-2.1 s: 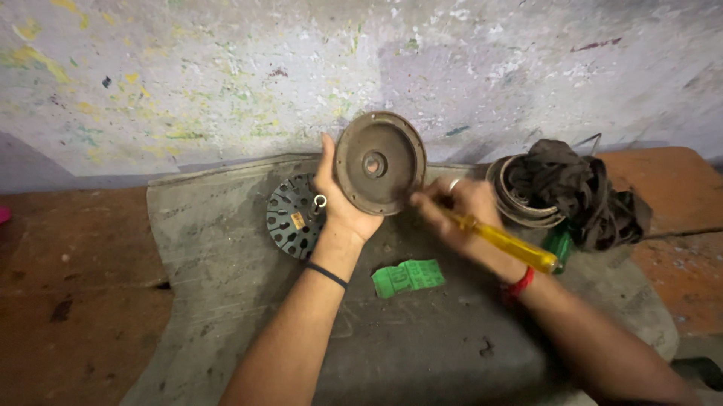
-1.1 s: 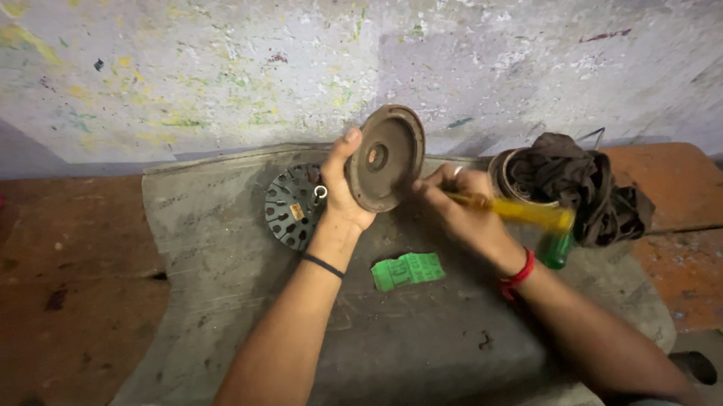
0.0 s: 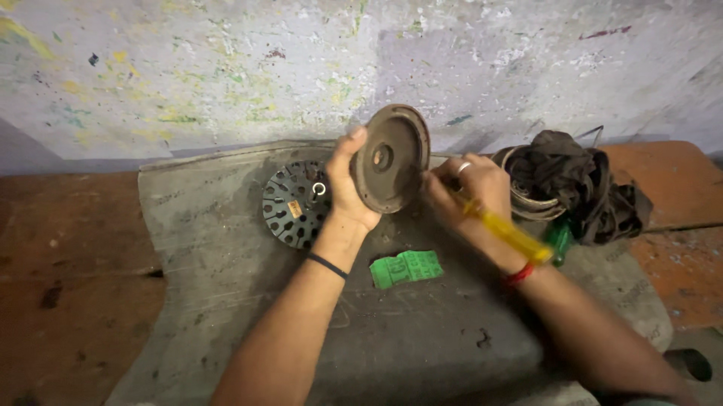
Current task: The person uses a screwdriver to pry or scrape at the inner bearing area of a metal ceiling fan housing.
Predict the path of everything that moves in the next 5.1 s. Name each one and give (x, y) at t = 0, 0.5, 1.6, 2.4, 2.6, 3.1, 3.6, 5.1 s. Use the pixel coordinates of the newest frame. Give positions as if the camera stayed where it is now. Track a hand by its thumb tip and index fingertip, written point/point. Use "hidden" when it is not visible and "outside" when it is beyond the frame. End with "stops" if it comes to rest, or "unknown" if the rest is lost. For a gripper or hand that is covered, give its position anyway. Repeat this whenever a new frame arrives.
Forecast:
yellow-handled screwdriver: (483, 217) (495, 196) (489, 216) (489, 211) (498, 206) (491, 204) stops
right hand: (422, 181)/(431, 185) (419, 189)/(426, 198) (424, 180)/(431, 185) (414, 190)/(423, 203) (424, 175)/(429, 192) (414, 185)/(421, 196) (421, 186)/(424, 191) (424, 179)/(430, 185)

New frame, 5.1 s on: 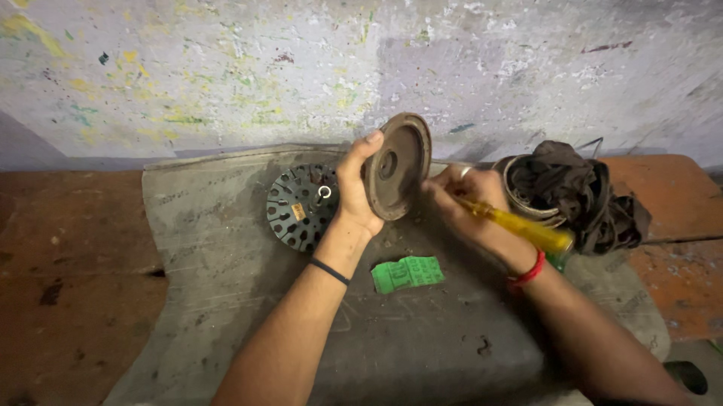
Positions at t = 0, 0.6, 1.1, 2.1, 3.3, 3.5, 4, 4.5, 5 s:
round metal fan housing cover: (398, 166) (400, 167) (396, 166) (435, 169) (398, 164) (404, 170) (402, 164) (389, 155) (392, 156)
yellow-handled screwdriver: (495, 215) (502, 203) (493, 213) (554, 198) (502, 243) (497, 242) (508, 228) (512, 220) (485, 228)
left hand: (373, 138)/(406, 133) (376, 138)/(406, 134) (367, 133)/(401, 129) (453, 197)/(449, 144) (354, 127)/(397, 122) (361, 136)/(402, 132) (358, 144)/(392, 134) (342, 137)/(386, 118) (349, 130)/(388, 116)
right hand: (430, 185)/(436, 190) (429, 189)/(432, 195) (428, 193)/(433, 198) (529, 125)/(508, 131) (445, 189)/(431, 172) (442, 187)/(431, 170) (455, 177)/(455, 174) (453, 179)/(451, 173) (430, 194)/(431, 184)

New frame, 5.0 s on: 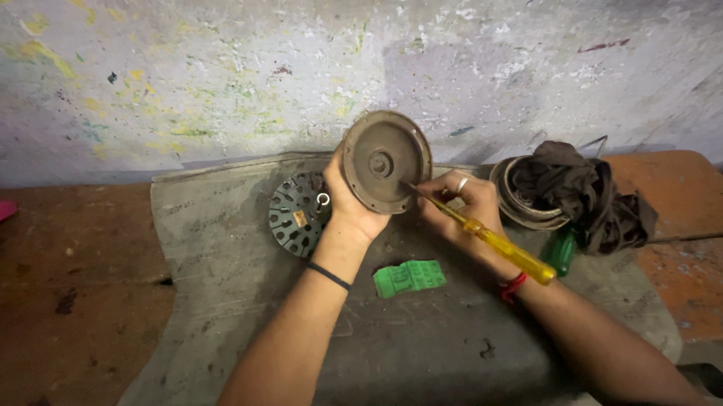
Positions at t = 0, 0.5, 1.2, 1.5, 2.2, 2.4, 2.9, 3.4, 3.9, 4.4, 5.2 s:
round metal fan housing cover: (386, 162) (387, 170) stops
yellow-handled screwdriver: (479, 231) (490, 218) (484, 218) (483, 212) (478, 211) (491, 203) (483, 210) (490, 200) (480, 204) (483, 215) (488, 203)
left hand: (344, 139)/(381, 124) (348, 131)/(389, 133) (365, 138)/(398, 139) (363, 138)/(396, 139) (367, 139)/(399, 139) (365, 138)/(398, 137) (372, 137)/(402, 138) (365, 138)/(395, 138) (367, 138)/(398, 139) (359, 137)/(391, 136) (358, 136)/(393, 134)
right hand: (424, 199)/(425, 189) (427, 197)/(432, 192) (425, 196)/(429, 199) (424, 192)/(433, 196) (422, 197)/(429, 201) (426, 192)/(426, 196) (418, 203)/(421, 210) (427, 185)/(430, 193) (417, 201)/(420, 210) (422, 195)/(431, 197) (419, 199)/(423, 207)

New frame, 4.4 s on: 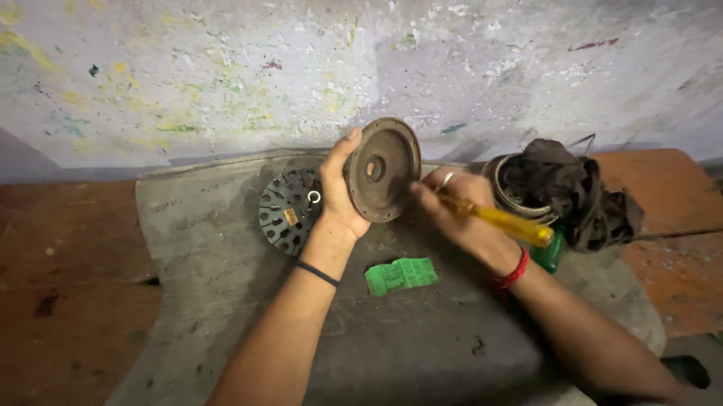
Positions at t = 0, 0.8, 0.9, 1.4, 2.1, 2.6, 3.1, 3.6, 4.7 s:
yellow-handled screwdriver: (476, 211) (481, 200) (484, 200) (477, 199) (486, 194) (477, 207) (488, 199) (474, 211) (493, 196)
right hand: (415, 191)/(424, 193) (412, 195)/(415, 204) (419, 184)/(422, 190) (412, 196)/(415, 207) (416, 190)/(416, 198) (410, 198)/(416, 209) (422, 183)/(424, 193) (407, 201)/(413, 207) (427, 182)/(422, 188)

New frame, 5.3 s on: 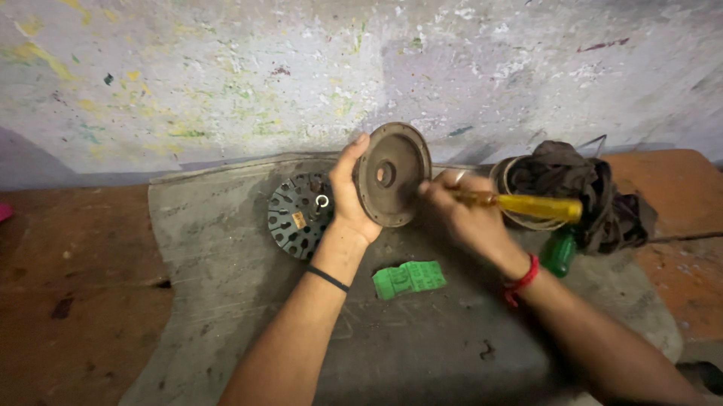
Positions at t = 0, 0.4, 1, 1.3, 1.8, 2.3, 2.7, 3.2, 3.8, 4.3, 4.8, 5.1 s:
yellow-handled screwdriver: (496, 202) (493, 202) (498, 205) (493, 213) (489, 217) (480, 233) (484, 227) (476, 238) (488, 222) (488, 221) (497, 209) (498, 209)
left hand: (359, 139)/(392, 137) (360, 138)/(392, 137) (361, 138)/(394, 137) (358, 138)/(392, 136) (357, 137)/(392, 136) (353, 137)/(386, 133) (347, 140)/(378, 131) (352, 146)/(379, 137) (351, 146)/(380, 138) (347, 146)/(376, 136) (352, 146)/(378, 138) (354, 145)/(370, 141)
right hand: (423, 191)/(425, 202) (427, 184)/(429, 193) (424, 192)/(426, 203) (416, 198)/(422, 206) (419, 193)/(427, 199) (410, 204)/(425, 212) (415, 198)/(420, 205) (409, 200)/(420, 212) (417, 192)/(423, 204) (413, 200)/(419, 212) (424, 191)/(428, 205) (426, 188)/(430, 203)

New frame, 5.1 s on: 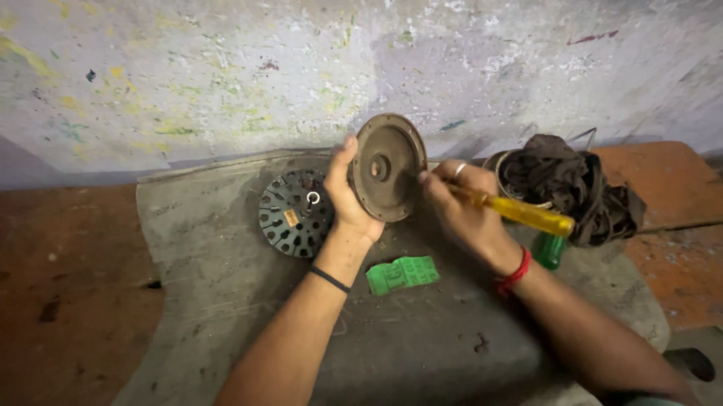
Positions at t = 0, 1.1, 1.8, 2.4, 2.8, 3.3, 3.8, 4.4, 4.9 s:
round metal fan housing cover: (386, 168) (385, 161) (404, 163) (389, 155) (387, 152) (389, 157) stops
yellow-handled screwdriver: (493, 203) (497, 185) (542, 173) (495, 235) (477, 225) (478, 216) (491, 210) (491, 211) (465, 244)
left hand: (346, 140)/(363, 137) (331, 138)/(372, 124) (353, 134)/(400, 135) (342, 130)/(379, 119) (340, 133)/(372, 121) (350, 142)/(373, 132) (349, 139)/(369, 129) (347, 140)/(373, 127) (352, 141)/(375, 131)
right hand: (420, 183)/(424, 198) (443, 167)/(439, 173) (475, 142)/(467, 158) (433, 180)/(434, 178) (425, 183)/(431, 179) (414, 197)/(413, 200) (423, 182)/(424, 189) (423, 184)/(422, 195) (411, 196)/(419, 205)

